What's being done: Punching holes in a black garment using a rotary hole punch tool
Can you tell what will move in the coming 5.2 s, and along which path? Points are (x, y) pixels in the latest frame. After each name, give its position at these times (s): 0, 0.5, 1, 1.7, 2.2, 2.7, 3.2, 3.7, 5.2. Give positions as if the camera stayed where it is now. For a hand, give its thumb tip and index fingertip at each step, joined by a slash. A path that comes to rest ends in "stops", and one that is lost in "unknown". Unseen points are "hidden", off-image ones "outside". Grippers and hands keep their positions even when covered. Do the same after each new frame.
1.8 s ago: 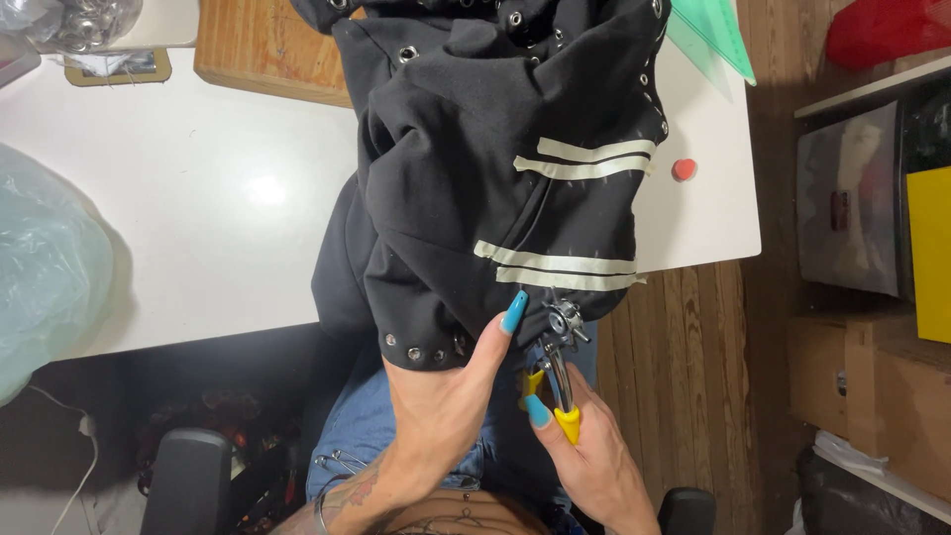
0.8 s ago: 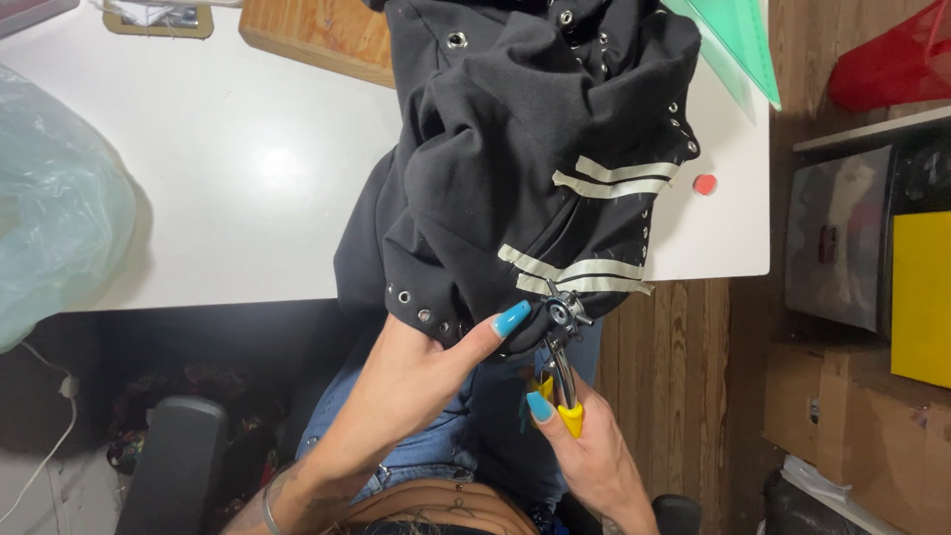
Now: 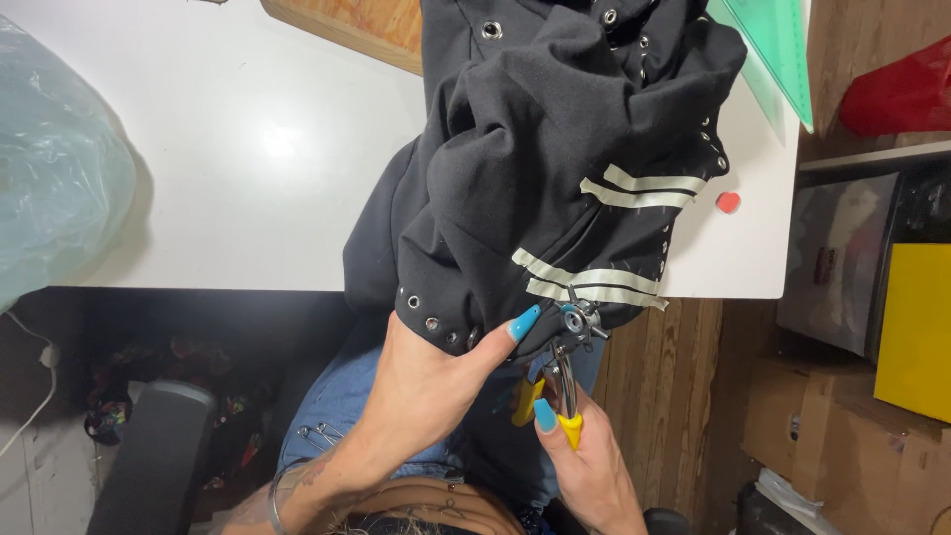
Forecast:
black garment with metal eyelets: (547, 175) (545, 174) (544, 178) (548, 177) (562, 183) (570, 180) (566, 181) (563, 185) (550, 189)
yellow-handled rotary hole punch: (562, 372) (559, 368) (556, 370) (553, 373) (553, 380) (564, 392) (562, 398) (563, 389) (556, 384)
left hand: (520, 312)/(502, 260) (512, 318)/(486, 314) (497, 326)/(453, 339) (502, 331)/(465, 337) (524, 330)/(497, 339) (552, 323)/(537, 276) (561, 325)/(535, 262) (554, 328)/(529, 274) (530, 331)/(518, 292)
right hand: (542, 411)/(528, 397) (539, 409)/(540, 423) (537, 409)/(545, 428) (496, 421)/(514, 427) (492, 405)/(521, 423) (527, 412)/(512, 374) (529, 415)/(512, 398) (533, 411)/(515, 400) (522, 405)/(515, 403)

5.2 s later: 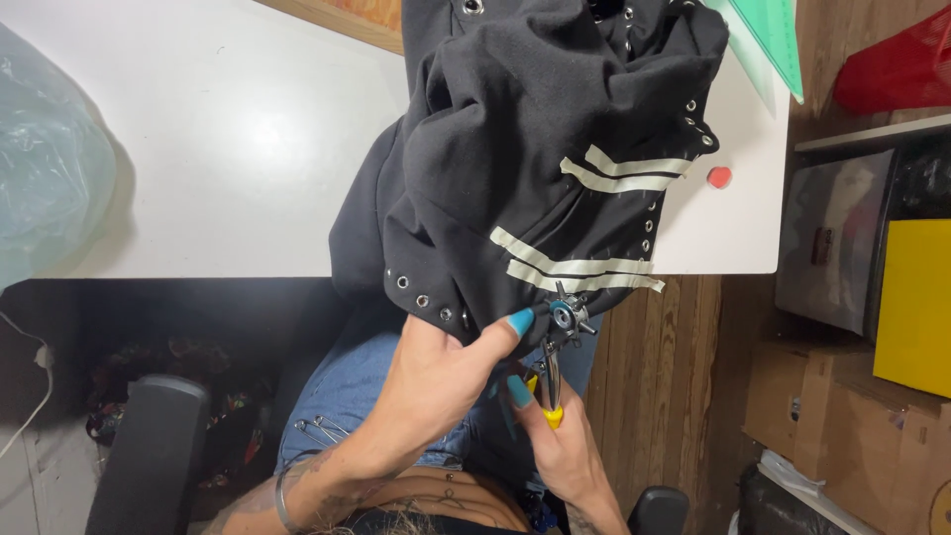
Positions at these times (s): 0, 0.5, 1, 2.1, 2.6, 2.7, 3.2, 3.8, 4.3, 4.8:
black garment with metal eyelets: (535, 168) (534, 174) (533, 173) (533, 175) (535, 174) (536, 172) (551, 168) (556, 162) (570, 151) (569, 142)
yellow-handled rotary hole punch: (550, 367) (549, 371) (555, 370) (552, 373) (552, 372) (551, 373) (556, 376) (550, 369) (553, 368) (567, 376)
left hand: (518, 311)/(507, 274) (522, 297)/(494, 278) (529, 311)/(495, 266) (530, 313)/(510, 254) (530, 320)/(505, 293) (540, 319)/(510, 331) (553, 315)/(536, 314) (559, 312)/(531, 246) (566, 324)/(519, 247) (570, 310)/(519, 230)
right hand: (515, 388)/(510, 388) (516, 389)/(512, 372) (523, 389)/(514, 386) (514, 402)/(504, 369) (515, 391)/(499, 395) (514, 393)/(497, 389) (522, 394)/(500, 401) (517, 388)/(516, 403) (498, 379)/(527, 412) (530, 389)/(500, 378)

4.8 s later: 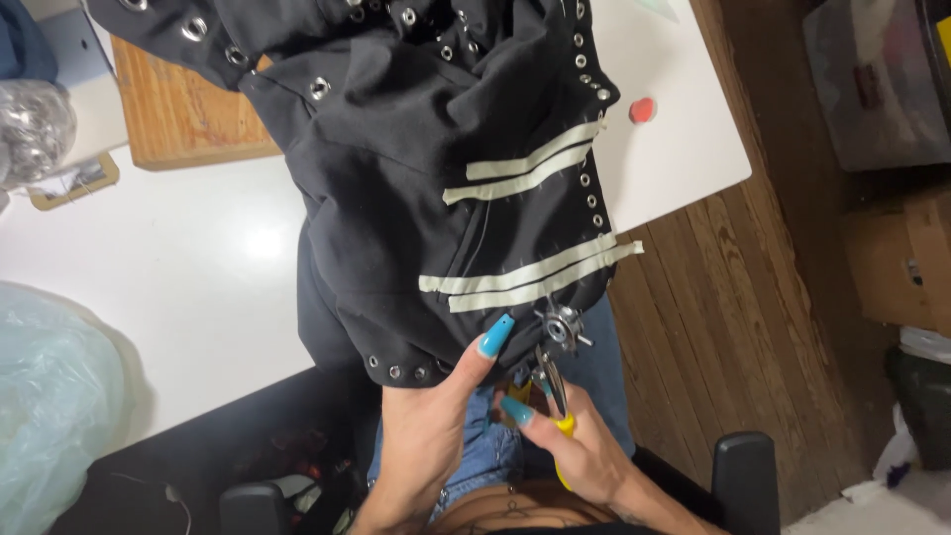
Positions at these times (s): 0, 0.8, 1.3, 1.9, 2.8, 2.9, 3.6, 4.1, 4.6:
black garment with metal eyelets: (431, 175) (431, 176) (440, 177) (317, 164) outside outside (233, 152) (185, 166) (131, 251)
yellow-handled rotary hole punch: (548, 376) (550, 408) (554, 429) (610, 407) (701, 387) (670, 390) (568, 376) (479, 349) (617, 311)
left hand: (491, 329)/(434, 267) (493, 324)/(440, 268) (492, 338)/(423, 272) (119, 141)/(112, 16) unknown
right hand: (512, 404)/(488, 399) (521, 442)/(501, 428) (519, 500)/(502, 444) (595, 467)/(547, 456) (681, 462)/(624, 358) (670, 471)/(606, 374) (550, 448)/(521, 357) (459, 446)/(438, 347) (577, 399)/(543, 291)

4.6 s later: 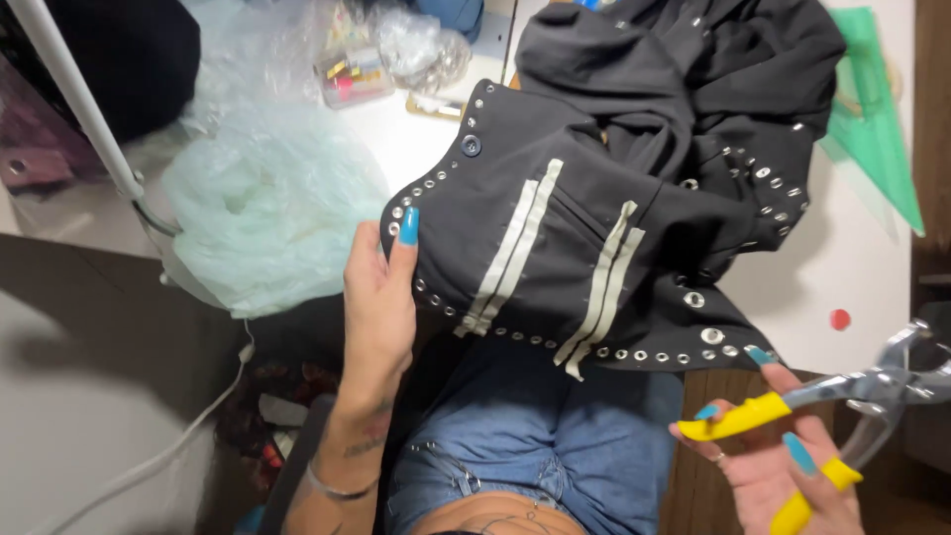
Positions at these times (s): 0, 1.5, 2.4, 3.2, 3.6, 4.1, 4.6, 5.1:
black garment with metal eyelets: (624, 186) (588, 258) (567, 278) (536, 252) (525, 246) (527, 243) (530, 245) (535, 247)
yellow-handled rotary hole punch: (854, 404) (578, 456) (524, 464) (514, 416) (505, 410) (513, 412) stops
left hand: (407, 221)/(396, 264) (340, 322)/(349, 328) (472, 356)/(478, 392) (478, 379)/(475, 399) stops
right hand: (796, 448)/(765, 366) outside/(547, 445) (507, 520)/(490, 513) (497, 458)/(487, 451) (488, 453)/(473, 458) (489, 454)/(480, 458) (494, 456)/(484, 451) (469, 456)/(482, 466)

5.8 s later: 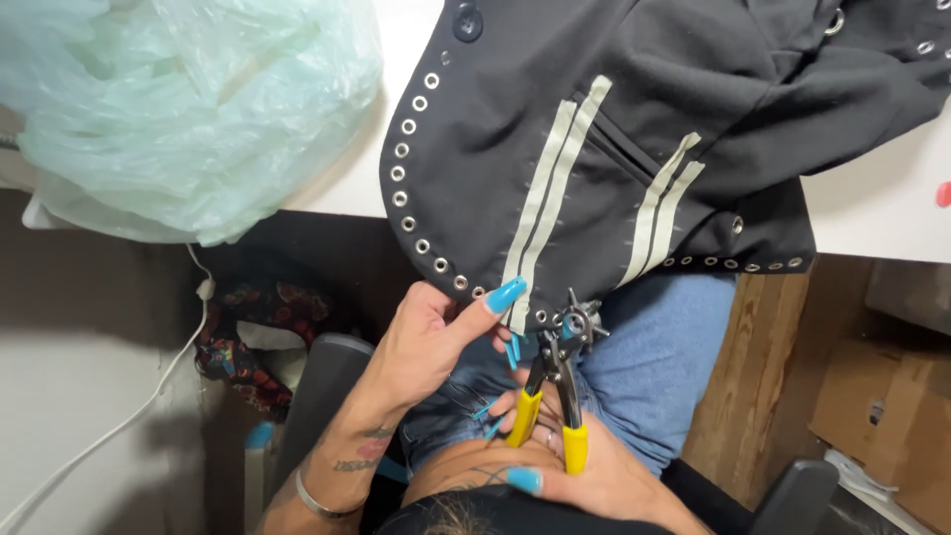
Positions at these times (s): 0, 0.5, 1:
black garment with metal eyelets: (646, 123) (657, 126) (664, 133)
yellow-handled rotary hole punch: (559, 372) (537, 400) (561, 405)
left hand: (509, 291)/(502, 346) (520, 286)/(462, 333) (523, 295)/(515, 319)
right hand: (516, 477)/(512, 379) (519, 502)/(499, 426) (548, 472)/(527, 444)

